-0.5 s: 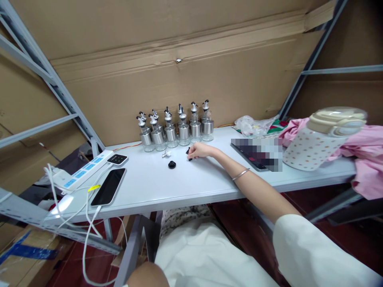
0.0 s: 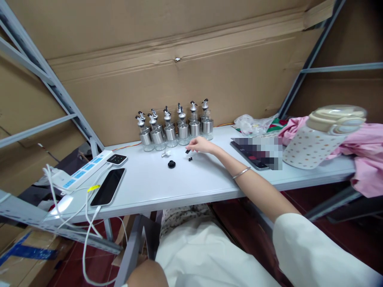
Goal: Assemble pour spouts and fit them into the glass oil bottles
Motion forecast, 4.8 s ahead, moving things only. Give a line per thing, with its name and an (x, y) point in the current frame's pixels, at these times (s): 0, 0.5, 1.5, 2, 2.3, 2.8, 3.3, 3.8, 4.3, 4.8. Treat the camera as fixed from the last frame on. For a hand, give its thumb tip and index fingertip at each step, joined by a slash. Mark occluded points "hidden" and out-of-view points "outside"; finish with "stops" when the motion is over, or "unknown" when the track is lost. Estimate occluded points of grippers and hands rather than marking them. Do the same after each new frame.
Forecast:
silver pour spout: hidden (186, 153) (182, 138) (181, 141) (178, 139) (173, 141) (171, 141) (169, 141) stops
right hand: (186, 148)/(190, 152) (187, 137)/(188, 142) (181, 133)/(188, 140) (178, 133)/(190, 141) (177, 130)/(186, 140) (174, 136)/(178, 146) (176, 142)/(176, 143) (175, 142)/(174, 140) (176, 142)/(174, 142) (177, 141)/(175, 145)

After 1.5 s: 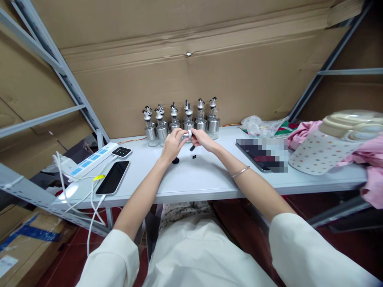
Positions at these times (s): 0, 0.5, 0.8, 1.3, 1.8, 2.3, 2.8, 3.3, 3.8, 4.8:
silver pour spout: (187, 135) (186, 138) (184, 135) (179, 137) (176, 137) (174, 137) (174, 136) (174, 136) (173, 137) (169, 147)
left hand: (187, 138)/(186, 133) (186, 139)/(181, 142) (183, 132)/(178, 141) (179, 129)/(173, 141) (177, 129)/(170, 141) (174, 128)/(167, 141) (175, 128)/(166, 141) (175, 127)/(168, 141) (173, 129)/(167, 141) (167, 147)/(168, 146)
right hand: (187, 130)/(194, 137) (185, 130)/(196, 138) (183, 126)/(191, 137) (180, 132)/(183, 142) (181, 138)/(181, 139) (180, 139)/(180, 136) (182, 138)/(180, 138) (183, 137)/(180, 141) (182, 139)/(177, 142) (183, 144)/(181, 139)

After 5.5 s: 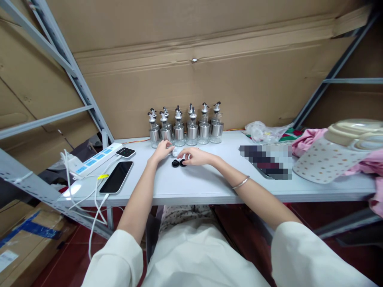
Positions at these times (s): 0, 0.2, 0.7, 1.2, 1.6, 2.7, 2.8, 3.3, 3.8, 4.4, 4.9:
glass oil bottle with steel sleeve: (192, 132) (192, 132) (191, 132) (191, 128) (185, 135) (179, 133) (179, 133) (192, 131) stops
silver pour spout: (193, 115) (193, 115) (191, 114) (202, 107) (193, 120) (195, 131) (193, 133) (195, 121) (193, 123) (225, 125) (204, 130)
black spout lever: (193, 109) (193, 109) (192, 109) (205, 100) (198, 113) (198, 132) (194, 135) (197, 123) (195, 123) (229, 124) (206, 129)
left hand: (173, 147)/(172, 146) (173, 146)/(171, 142) (170, 142)/(170, 140) (193, 142)/(182, 126) (190, 143)/(180, 128) (182, 139)/(173, 126) (182, 139)/(174, 126) (150, 132)/(144, 128) (153, 138)/(150, 137) (155, 138)/(150, 136) (180, 139)/(173, 128)
right hand: (184, 162)/(178, 159) (190, 136)/(188, 130) (190, 119)/(194, 115) (200, 114)/(205, 100) (193, 127)/(191, 113) (187, 128)/(190, 125) (182, 131)/(185, 129) (195, 121)/(192, 118) (192, 123)/(191, 119) (224, 122)/(220, 127) (199, 129)/(203, 131)

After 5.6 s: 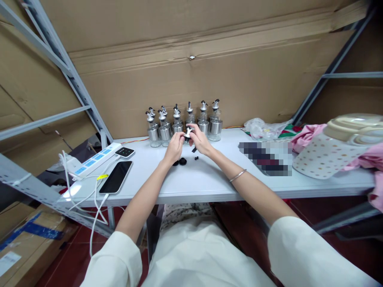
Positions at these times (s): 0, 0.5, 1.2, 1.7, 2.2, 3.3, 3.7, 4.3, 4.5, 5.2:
silver pour spout: (187, 135) (183, 137) (184, 144) (182, 144) (182, 144) (182, 144) (182, 145) stops
black spout lever: (191, 129) (186, 133) (187, 139) (194, 137) (196, 147) (196, 149) stops
left hand: (183, 137)/(186, 136) (186, 145)/(185, 136) (187, 145)/(185, 147) (186, 143)/(184, 146) (185, 144)/(183, 147) (185, 144)/(183, 147) (185, 144)/(183, 147) (185, 145)/(183, 147) (185, 147)/(183, 149) (191, 145)/(189, 147)
right hand: (189, 134)/(186, 126) (184, 138)/(182, 129) (181, 141)/(187, 142) (194, 132)/(197, 139) (196, 151)/(199, 152) (200, 149)/(198, 152) (199, 147)/(192, 149) (197, 147)/(191, 149) (190, 146)/(187, 147) (185, 140)/(194, 144)

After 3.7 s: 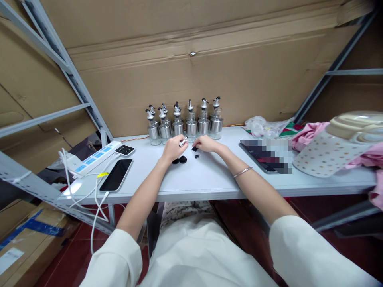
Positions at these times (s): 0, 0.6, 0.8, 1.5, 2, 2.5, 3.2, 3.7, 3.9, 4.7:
tiny black spout cap: hidden hidden hidden hidden (192, 141) (196, 151) (195, 154) (197, 153) (197, 154) (196, 157)
left hand: (185, 143)/(183, 145) (186, 143)/(184, 145) (185, 145)/(184, 147) (192, 143)/(189, 146) (193, 145)/(190, 145) (192, 143)/(187, 146) stops
right hand: (199, 146)/(193, 147) (197, 145)/(191, 147) (191, 144)/(187, 145) (185, 138)/(194, 142) (188, 138)/(200, 140) (198, 153)/(198, 152) (196, 156)/(196, 156) (199, 155)/(199, 154) (198, 155)/(199, 154) (194, 159)/(197, 157)

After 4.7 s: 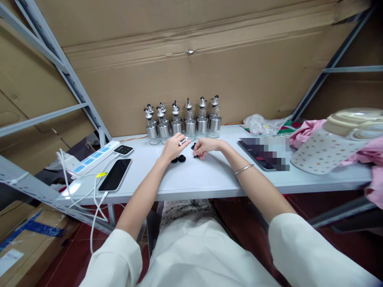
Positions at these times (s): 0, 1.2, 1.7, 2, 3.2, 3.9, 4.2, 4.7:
silver pour spout: (183, 141) (183, 138) (185, 136) (188, 138) (176, 132) (171, 135) (159, 129) (174, 144)
round black stopper: hidden hidden hidden hidden (179, 132) (176, 135) (190, 132) (187, 139)
left hand: (191, 140)/(185, 145) (187, 136)/(185, 141) (186, 136)/(185, 130) (189, 139)/(186, 139) (176, 127)/(170, 137) (169, 124)/(166, 138) (156, 128)/(158, 137) (171, 140)/(175, 141)
right hand: (192, 158)/(196, 155) (187, 141)/(190, 145) (186, 134)/(188, 137) (187, 135)/(192, 140) (180, 132)/(182, 138) (180, 138)/(179, 138) (192, 136)/(186, 133) (192, 140)/(184, 139)

